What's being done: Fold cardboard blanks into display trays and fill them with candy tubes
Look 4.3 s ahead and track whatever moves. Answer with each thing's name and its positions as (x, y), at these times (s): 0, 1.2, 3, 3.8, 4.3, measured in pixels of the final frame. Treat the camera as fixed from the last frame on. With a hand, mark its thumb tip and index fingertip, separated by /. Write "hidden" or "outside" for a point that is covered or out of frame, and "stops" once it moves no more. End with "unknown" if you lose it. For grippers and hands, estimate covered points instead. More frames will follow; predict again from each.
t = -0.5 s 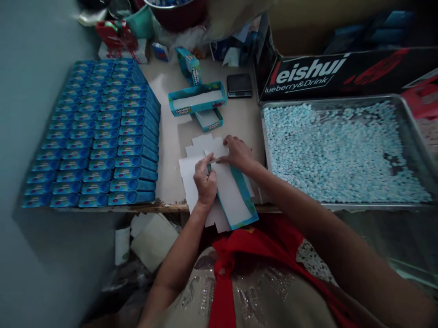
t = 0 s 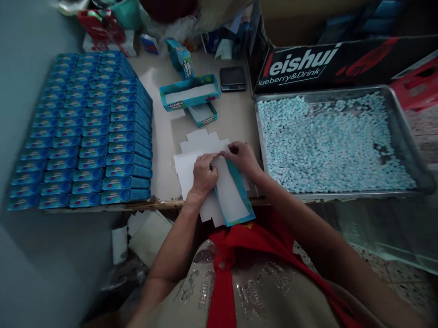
blue and white cardboard display tray: (230, 189) (229, 190) (225, 191) (234, 132) (239, 95)
blue and white cardboard display tray: (190, 164) (190, 164) (190, 164) (212, 177) (209, 178)
left hand: (211, 169)/(221, 157) (202, 162)/(201, 163) (202, 171)/(203, 167) (194, 156)/(184, 138) (184, 148)/(181, 147)
right hand: (222, 150)/(225, 154) (225, 163)/(222, 151) unknown

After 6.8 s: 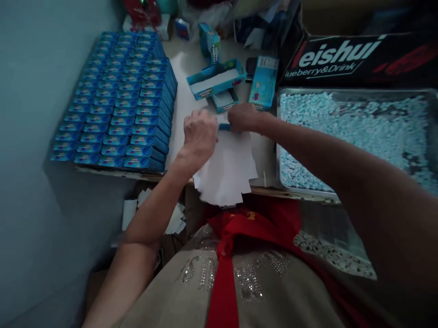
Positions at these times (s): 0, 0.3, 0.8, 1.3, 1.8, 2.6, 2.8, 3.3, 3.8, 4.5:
blue and white cardboard display tray: (220, 164) (216, 150) (222, 141) (218, 144) (228, 150) (207, 151) (209, 151) (211, 153) (229, 165) (229, 164)
left hand: (223, 141)/(220, 131) (231, 164)/(233, 167) (221, 151)/(218, 152) (220, 161)/(215, 156) (208, 153)/(213, 159) (204, 154)/(203, 158) (204, 154)/(202, 158) (207, 164)/(203, 168) (219, 144)/(206, 137) (211, 142)/(214, 134)
right hand: (232, 133)/(232, 128) (250, 144)/(256, 144) (253, 131)/(253, 131) (230, 157)/(234, 156) (249, 152)/(232, 151) (215, 154)/(215, 157) (220, 162)/(217, 161) (217, 164)/(220, 162) (245, 147)/(234, 145) (235, 139)/(235, 135)

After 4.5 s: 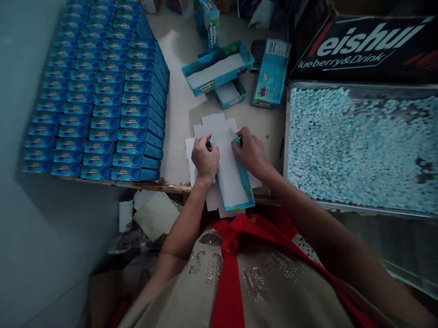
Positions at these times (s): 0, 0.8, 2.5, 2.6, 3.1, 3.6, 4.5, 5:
blue and white cardboard display tray: (230, 170) (238, 185) (239, 181) (239, 182) (241, 182) (238, 178) (240, 184) (262, 84)
left hand: (209, 146)/(212, 136) (225, 159)/(226, 158) (220, 154)/(224, 154) (221, 155)/(225, 155) (216, 176)/(228, 179) (212, 174)/(220, 178) (221, 181)/(225, 189) (199, 129)/(197, 113)
right hand: (237, 143)/(236, 137) (241, 151)/(242, 157) (227, 147)/(235, 144) (229, 154)/(234, 153) (247, 154)/(239, 155) (237, 170)/(246, 170) (253, 201)/(257, 201) (283, 99)/(276, 114)

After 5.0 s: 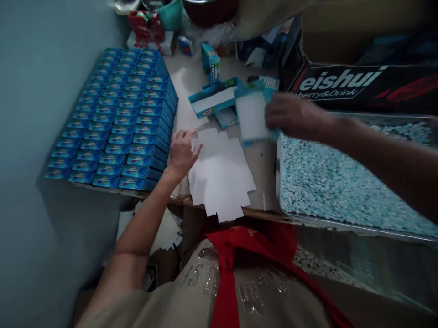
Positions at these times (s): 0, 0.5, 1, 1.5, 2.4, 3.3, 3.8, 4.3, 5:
blue and white cardboard display tray: (255, 111) (269, 69) stops
blue and white cardboard display tray: (220, 173) (220, 175) (220, 176) (224, 185) (221, 183) (223, 184) (224, 188) (238, 179) (229, 172)
left hand: (200, 145)/(199, 132) (204, 139)/(202, 136) (200, 151)/(203, 144) (209, 160)/(210, 148) (210, 145)/(208, 152) (210, 152)/(210, 149) (209, 152)/(210, 148) (203, 189)/(204, 180) (212, 171)/(210, 168)
right hand: (271, 124)/(266, 136) (232, 152)/(230, 135) (238, 150)/(243, 142) (235, 151)/(228, 153) (229, 158)/(224, 131) unknown

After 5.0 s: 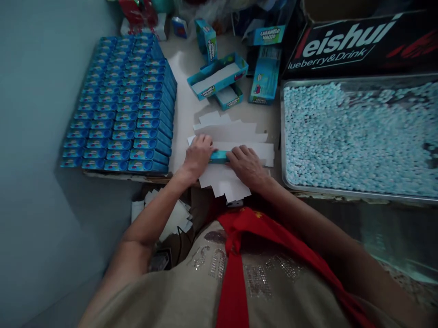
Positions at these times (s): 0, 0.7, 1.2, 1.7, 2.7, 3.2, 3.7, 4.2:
blue and white cardboard display tray: (231, 150) (231, 156) (222, 152) (221, 156) (222, 162) (218, 162) (231, 170) (231, 174)
left hand: (214, 151)/(212, 148) (216, 165)/(209, 168) (210, 155)/(202, 138) (204, 157)/(205, 150) (203, 153)/(204, 153) (218, 149)/(215, 140) (216, 151)/(222, 143) (222, 143)/(224, 149)
right hand: (227, 163)/(227, 160) (226, 170)/(225, 169) (233, 150)/(229, 138) (233, 151)/(229, 150) (222, 147)/(222, 149) (225, 138)/(222, 141) (244, 148)/(245, 137) (238, 148)/(233, 149)

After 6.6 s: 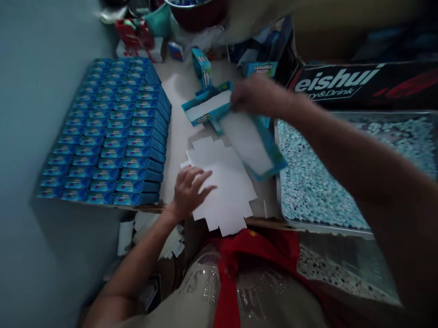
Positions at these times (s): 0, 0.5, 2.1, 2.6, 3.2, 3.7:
blue and white cardboard display tray: (248, 138) (271, 67) stops
white die-cut cardboard blank: (220, 185) (218, 184) (222, 195) (223, 196) (202, 186) (212, 176)
left hand: (214, 186)/(212, 172) (205, 161)/(198, 141) (198, 150)/(201, 159) (208, 164)/(206, 164) (218, 166)/(210, 159) (219, 180)/(216, 186)
right hand: (235, 103)/(234, 105) (226, 132)/(225, 119) (229, 164)/(222, 150) (214, 162)/(215, 159) (227, 157)/(228, 159) (236, 163)/(239, 158)

